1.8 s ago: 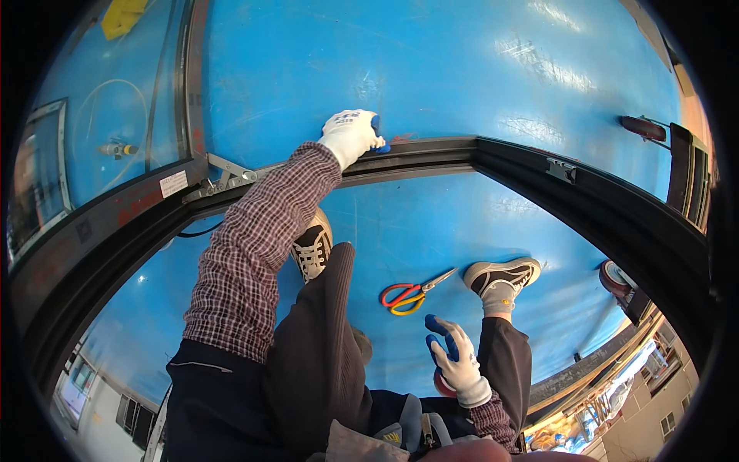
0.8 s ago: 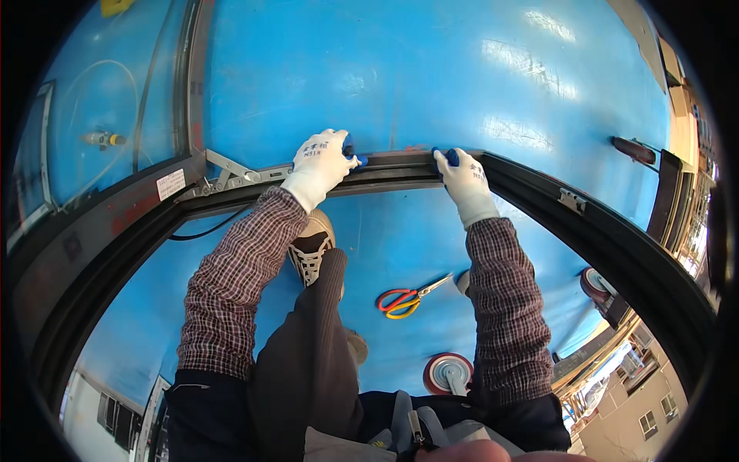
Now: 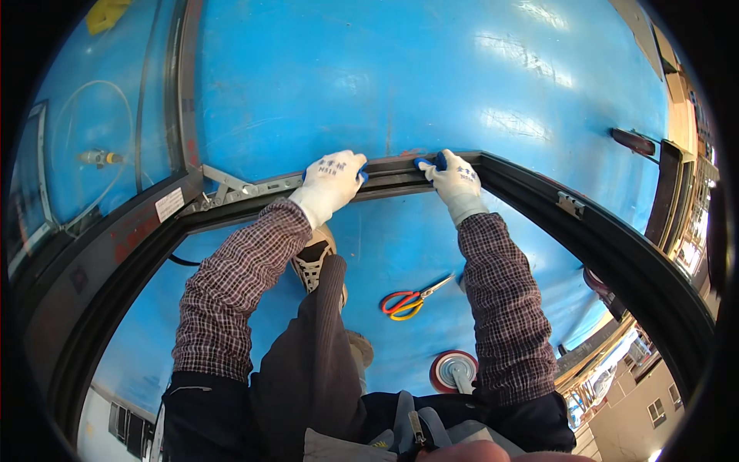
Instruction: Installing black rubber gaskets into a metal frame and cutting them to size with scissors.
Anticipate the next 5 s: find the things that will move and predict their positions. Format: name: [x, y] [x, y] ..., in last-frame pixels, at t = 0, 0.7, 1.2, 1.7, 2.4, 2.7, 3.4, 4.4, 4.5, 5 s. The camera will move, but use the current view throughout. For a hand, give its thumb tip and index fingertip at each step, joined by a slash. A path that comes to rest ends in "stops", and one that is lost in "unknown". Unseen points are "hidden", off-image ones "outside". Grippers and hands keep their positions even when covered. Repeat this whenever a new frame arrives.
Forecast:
scissors with red and yellow handles: [418, 298] [418, 298] [418, 298] [418, 298] [419, 294] [381, 277] [327, 251] [315, 245] stops
long black rubber gasket: [309, 182] [301, 190] [305, 180] [329, 179] [315, 180] [269, 187] [287, 180] stops
left hand: [355, 178]/[350, 166] [288, 190]/[288, 181] [295, 183]/[293, 173] [323, 176]/[318, 164] [307, 183]/[303, 171] [261, 198]/[256, 189] [285, 180]/[279, 168] [285, 171]/[281, 178] stops
right hand: [428, 169]/[442, 168] [402, 164]/[411, 166] [360, 173]/[370, 174] [405, 311]/[429, 304] [398, 302]/[423, 292] [370, 298]/[380, 264] [320, 266]/[331, 241] [310, 254]/[322, 238] stops

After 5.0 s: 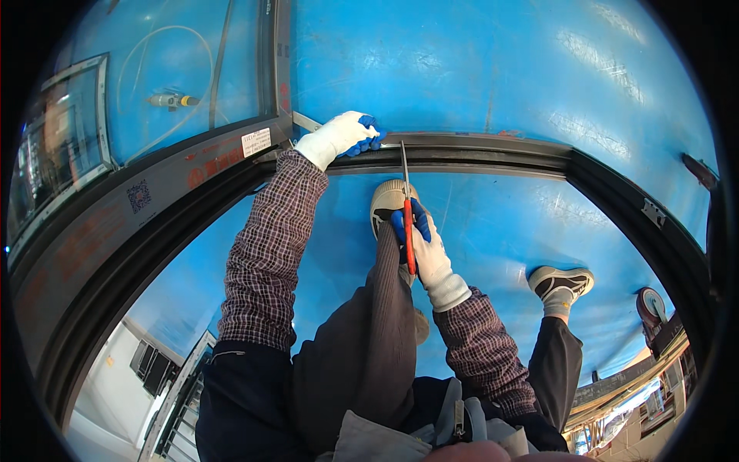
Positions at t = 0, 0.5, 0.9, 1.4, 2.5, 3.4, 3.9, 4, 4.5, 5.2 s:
scissors with red and yellow handles: [408, 207] [407, 206] [406, 204] [408, 201] [438, 214] [461, 264] stops
long black rubber gasket: [379, 140] [379, 141] [378, 140] [378, 140] [369, 124] [388, 131] [395, 140] [393, 139] [373, 130] [401, 121]
left hand: [377, 133]/[373, 141] [375, 134]/[374, 139] [368, 135]/[370, 137] [371, 139]/[373, 137] [367, 135]/[368, 125] [400, 152]/[393, 136] [403, 152]/[400, 137] [402, 151]/[403, 136] [379, 141]/[373, 129] [406, 145]/[395, 123]
right hand: [399, 220]/[409, 206] [396, 221]/[410, 206] [393, 219]/[406, 206] [394, 209]/[404, 204] [421, 233]/[436, 211] [423, 146]/[427, 127] [427, 145]/[430, 135] [430, 145]/[434, 139] [421, 144]/[439, 141] [431, 144]/[450, 127]

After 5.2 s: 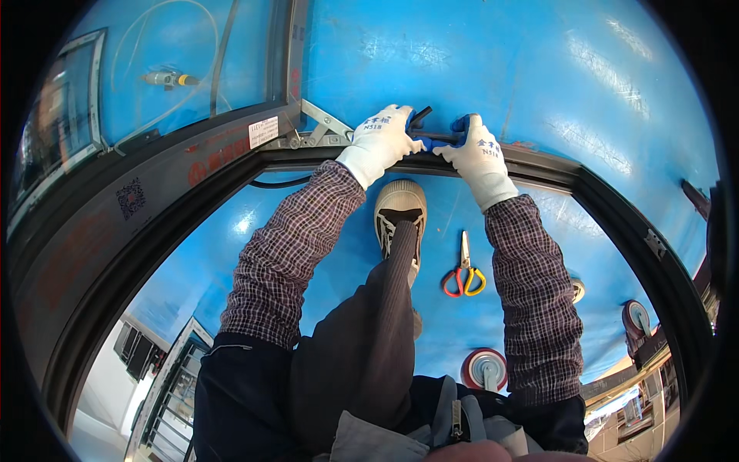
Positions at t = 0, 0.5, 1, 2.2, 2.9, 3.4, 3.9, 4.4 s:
long black rubber gasket: [415, 120] [415, 118] [416, 118] [415, 112] [452, 123] [310, 203] [373, 168] [396, 161]
left hand: [417, 146]/[407, 121] [418, 141]/[402, 115] [418, 139]/[401, 120] [421, 139]/[401, 113] [454, 138]/[439, 125] [481, 193]/[476, 172] [333, 184]/[336, 172] [364, 183]/[372, 173]
right hand: [444, 147]/[463, 131] [448, 149]/[467, 133] [447, 147]/[467, 133] [451, 142]/[465, 135] [449, 235]/[455, 225] [445, 201]/[443, 185] [537, 169]/[526, 169] [546, 161]/[538, 165]

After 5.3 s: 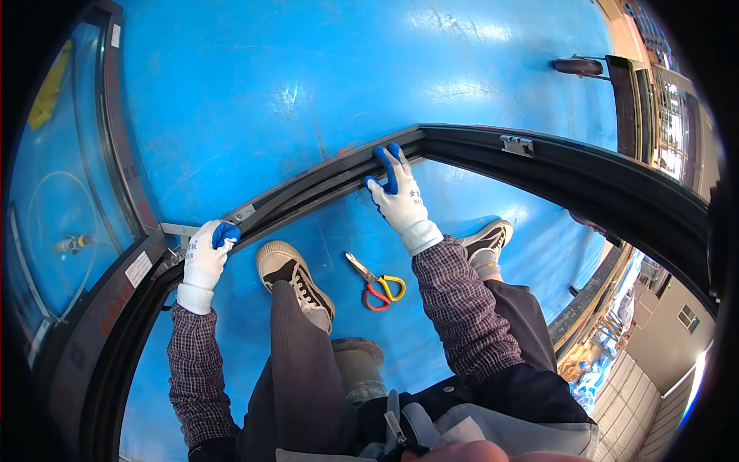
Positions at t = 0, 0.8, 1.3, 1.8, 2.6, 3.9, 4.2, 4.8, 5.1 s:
scissors with red and yellow handles: [375, 282] [376, 278] [356, 253] [398, 198] [400, 197] [287, 263] stops
long black rubber gasket: [254, 219] [239, 221] [240, 220] [241, 217] [245, 210] [252, 209] stops
left hand: [227, 241]/[226, 225] [228, 229]/[227, 217] [230, 225]/[227, 215] [227, 222]/[225, 208] [235, 217]/[238, 203] [244, 211]/[243, 200] stops
right hand: [376, 185]/[386, 156] [384, 305]/[395, 276] [373, 302]/[365, 251] [405, 235]/[399, 216] [407, 231]/[399, 211] [285, 287]/[294, 258] [286, 283]/[293, 256] [284, 279]/[292, 256] [290, 278]/[295, 257]

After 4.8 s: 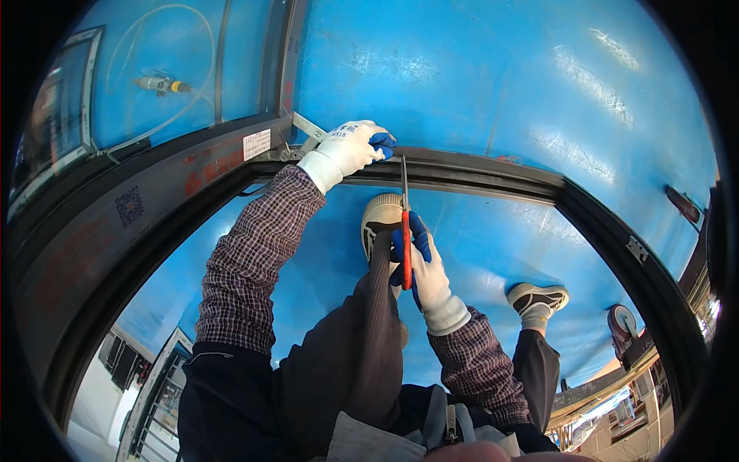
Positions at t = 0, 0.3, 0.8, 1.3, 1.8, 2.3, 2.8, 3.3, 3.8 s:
scissors with red and yellow handles: [406, 222] [407, 221] [428, 230] [438, 219] [440, 220] [439, 220] [438, 223] [433, 225] [430, 226]
left hand: [385, 150]/[386, 142] [384, 150]/[388, 142] [383, 148]/[387, 141] [381, 153]/[390, 151] [385, 158]/[393, 151] [385, 158]/[391, 155] [385, 160]/[389, 161] [379, 164]/[387, 167] [377, 157]/[388, 167]
right hand: [401, 236]/[410, 218] [404, 238]/[409, 220] [413, 260]/[429, 225] [428, 245]/[442, 209] [433, 244]/[439, 213] [433, 241]/[441, 210] [429, 244]/[438, 214] [422, 245]/[431, 218] [418, 244]/[428, 218]

